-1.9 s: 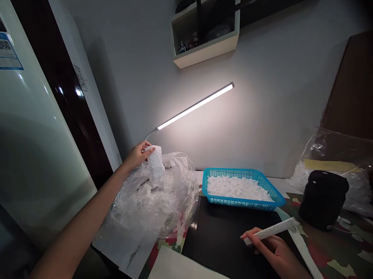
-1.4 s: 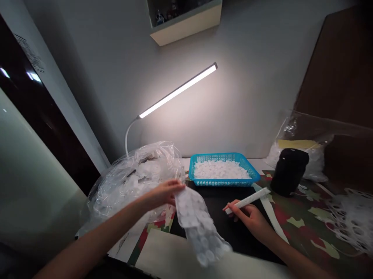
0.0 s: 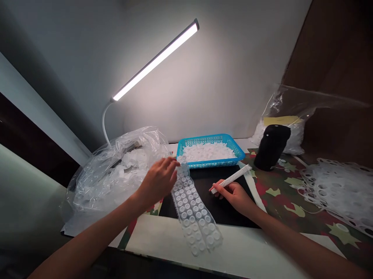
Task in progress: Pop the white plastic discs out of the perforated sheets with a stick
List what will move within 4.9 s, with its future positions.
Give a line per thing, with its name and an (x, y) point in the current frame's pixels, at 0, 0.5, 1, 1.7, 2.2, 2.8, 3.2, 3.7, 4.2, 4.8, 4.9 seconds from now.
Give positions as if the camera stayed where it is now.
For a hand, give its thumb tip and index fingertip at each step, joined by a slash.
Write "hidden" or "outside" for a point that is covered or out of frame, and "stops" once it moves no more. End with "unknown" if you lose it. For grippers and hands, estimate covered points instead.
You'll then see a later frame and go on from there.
white stick tool: (231, 179) (231, 179) (232, 178) (233, 177) (234, 178) (217, 184) (218, 192) (220, 186) (219, 176) (220, 169) (223, 168)
translucent perforated disc sheet: (194, 211) (193, 205) (197, 230) (198, 230) (201, 225) (202, 210) (201, 208) (204, 205) stops
small white plastic disc: hidden hidden hidden (179, 192) (185, 189) (192, 189) (190, 186) (195, 178) (196, 172) (199, 169) (201, 169)
small white plastic disc: hidden hidden hidden (195, 188) (202, 186) hidden hidden hidden (210, 190) stops
left hand: (176, 173)/(181, 171) (200, 243)/(197, 245) outside (201, 258)/(206, 215) (211, 268)/(221, 219) (204, 232)/(221, 215) (207, 218)/(220, 216) stops
right hand: (214, 185)/(211, 193) (214, 184)/(213, 194) (215, 182)/(213, 192) (215, 181)/(213, 191) (216, 182)/(210, 187) (200, 188)/(194, 187) (199, 193)/(194, 192) (203, 184)/(195, 180) (205, 174)/(197, 170) (208, 169)/(200, 165) (209, 169)/(203, 165)

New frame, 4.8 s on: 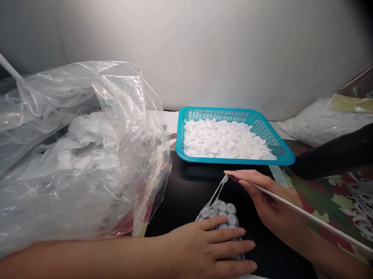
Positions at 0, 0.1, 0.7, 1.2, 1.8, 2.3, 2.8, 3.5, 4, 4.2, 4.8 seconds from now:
white stick tool: (291, 206) (294, 202) (322, 166) (294, 228) (283, 254) (319, 223) (287, 271) (284, 275) (328, 263) (337, 265) outside
translucent perforated disc sheet: (220, 236) (220, 237) (220, 236) (219, 238) (218, 238) (219, 239) (219, 243) stops
small white plastic disc: (225, 179) (226, 178) (248, 150) hidden hidden hidden hidden hidden hidden hidden hidden
small white plastic disc: hidden hidden (209, 202) (209, 202) (209, 202) (236, 166) hidden hidden hidden hidden hidden
small white plastic disc: hidden hidden (222, 206) hidden hidden (222, 205) (222, 204) (221, 203) (252, 181) hidden hidden
small white plastic disc: (231, 208) (231, 208) (231, 208) hidden hidden (231, 208) hidden hidden (234, 219) (231, 207) (230, 206)
right hand: (244, 183)/(231, 175) (244, 183)/(235, 175) (275, 154)/(263, 151) (234, 215)/(220, 211) (226, 224)/(212, 216) (254, 181)/(243, 170) (247, 231)/(225, 219) (241, 229)/(223, 219) (268, 203)/(258, 190) (265, 212)/(255, 201) (250, 231)/(231, 220)

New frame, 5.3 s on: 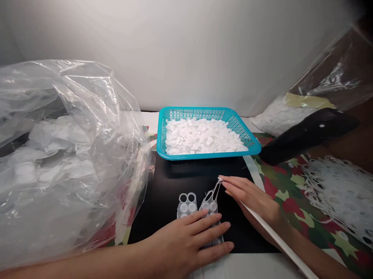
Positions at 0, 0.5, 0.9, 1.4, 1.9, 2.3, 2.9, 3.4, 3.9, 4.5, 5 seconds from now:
white stick tool: (274, 236) (288, 220) (300, 195) (281, 198) (266, 207) (274, 195) (275, 185) (264, 197) (265, 204) (270, 190) (278, 174)
translucent perforated disc sheet: (202, 236) (202, 237) (201, 237) (202, 238) (206, 239) (206, 237) (205, 236) (202, 241) stops
small white plastic disc: (220, 180) (228, 176) (233, 172) (216, 190) (211, 193) (218, 187) (225, 181) (211, 194) (208, 199) (216, 194) (233, 185)
left hand: (204, 278)/(232, 245) outside/(234, 247) outside/(232, 246) outside/(233, 246) (216, 262)/(215, 209) (219, 267)/(216, 209) (221, 269)/(215, 210) (207, 210)/(204, 191) (212, 204)/(197, 191) (202, 206)/(200, 194) (203, 204)/(202, 193)
right hand: (234, 197)/(221, 185) (242, 188)/(231, 178) (251, 175)/(243, 172) (232, 189)/(222, 189) (223, 199)/(211, 197) (229, 187)/(221, 185) (242, 177)/(233, 178) (225, 194)/(216, 196) (224, 201)/(214, 200) (229, 191)/(220, 193) (245, 177)/(237, 182)

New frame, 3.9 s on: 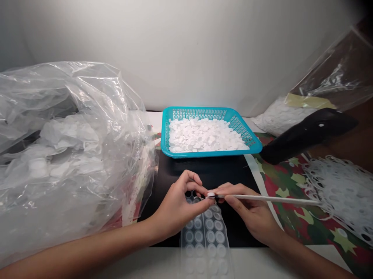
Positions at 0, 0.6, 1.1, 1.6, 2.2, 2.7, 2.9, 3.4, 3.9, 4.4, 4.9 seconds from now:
white stick tool: (265, 198) (270, 185) (278, 170) (307, 156) (273, 191) (237, 214) (240, 217) (251, 229) (260, 249) (260, 243) (261, 237)
translucent perforated disc sheet: (205, 236) (205, 236) (204, 235) (206, 236) (203, 230) stops
small white plastic disc: (211, 195) (218, 190) (234, 182) hidden hidden hidden hidden hidden hidden hidden hidden
small white plastic disc: hidden hidden hidden hidden (188, 203) (186, 203) (186, 203) (189, 185) hidden hidden hidden
small white plastic disc: hidden hidden hidden hidden (196, 203) hidden hidden hidden (195, 203) (195, 202) (199, 187)
left hand: (215, 199)/(200, 187) (204, 201)/(202, 189) (206, 199)/(204, 188) (205, 212)/(217, 207) outside/(238, 262) (220, 276)/(238, 252) (220, 275)/(238, 251) (220, 277)/(238, 250) outside/(238, 250) outside/(239, 250) outside/(239, 251)
right hand: (226, 196)/(216, 195) (230, 187)/(222, 189) (246, 174)/(239, 178) (247, 150)/(239, 149) (221, 181)/(210, 178) (199, 213)/(188, 217) (202, 213)/(188, 215) (205, 194)/(187, 187) (212, 218)/(196, 211) (210, 222)/(198, 216) (214, 201)/(199, 193)

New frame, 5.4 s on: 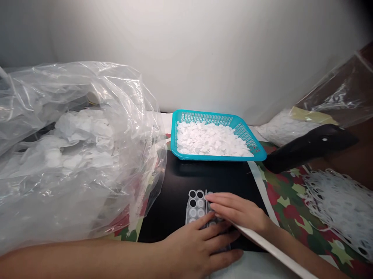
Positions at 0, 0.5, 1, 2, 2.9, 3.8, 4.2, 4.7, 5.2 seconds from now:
white stick tool: (271, 250) (265, 252) (270, 236) (274, 251) (284, 230) (277, 248) (281, 236) (299, 209) (301, 190)
small white plastic disc: (200, 203) (199, 203) (206, 188) hidden hidden hidden hidden hidden hidden
small white plastic disc: hidden hidden hidden (211, 205) (229, 181) hidden hidden hidden hidden
small white plastic disc: hidden hidden hidden hidden hidden (219, 204) (227, 189) (237, 177) (257, 152)
left hand: outside/(242, 253) outside/(241, 252) outside/(242, 254) (224, 273)/(243, 252) (223, 278)/(243, 252) (223, 275)/(244, 251) outside/(244, 252) outside/(244, 253) outside/(245, 253)
right hand: (224, 217)/(209, 209) (215, 224)/(202, 218) (220, 200)/(207, 194) (228, 226)/(213, 215) (245, 195)/(235, 186) (236, 226)/(221, 216) (240, 205)/(228, 195) (252, 183)/(245, 176) (264, 167)/(263, 157)

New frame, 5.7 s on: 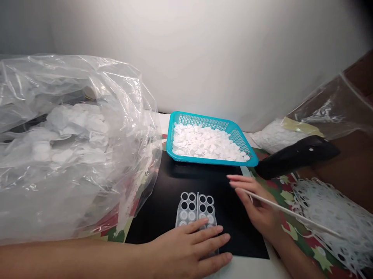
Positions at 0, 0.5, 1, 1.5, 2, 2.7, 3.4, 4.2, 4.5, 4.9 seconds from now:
white stick tool: (286, 211) (258, 222) (254, 225) (268, 199) (235, 207) (237, 218) (239, 228) (243, 227) (236, 235) (243, 216)
translucent perforated disc sheet: (196, 231) (197, 228) (198, 225) (197, 219) stops
right hand: (238, 190)/(231, 186) (218, 211)/(209, 210) (216, 196)/(206, 192) (232, 187)/(225, 187) (201, 204)/(191, 203) (208, 194)/(195, 187) (208, 205)/(195, 201) (208, 211)/(196, 209) (206, 208)/(192, 203) (207, 204)/(195, 203)

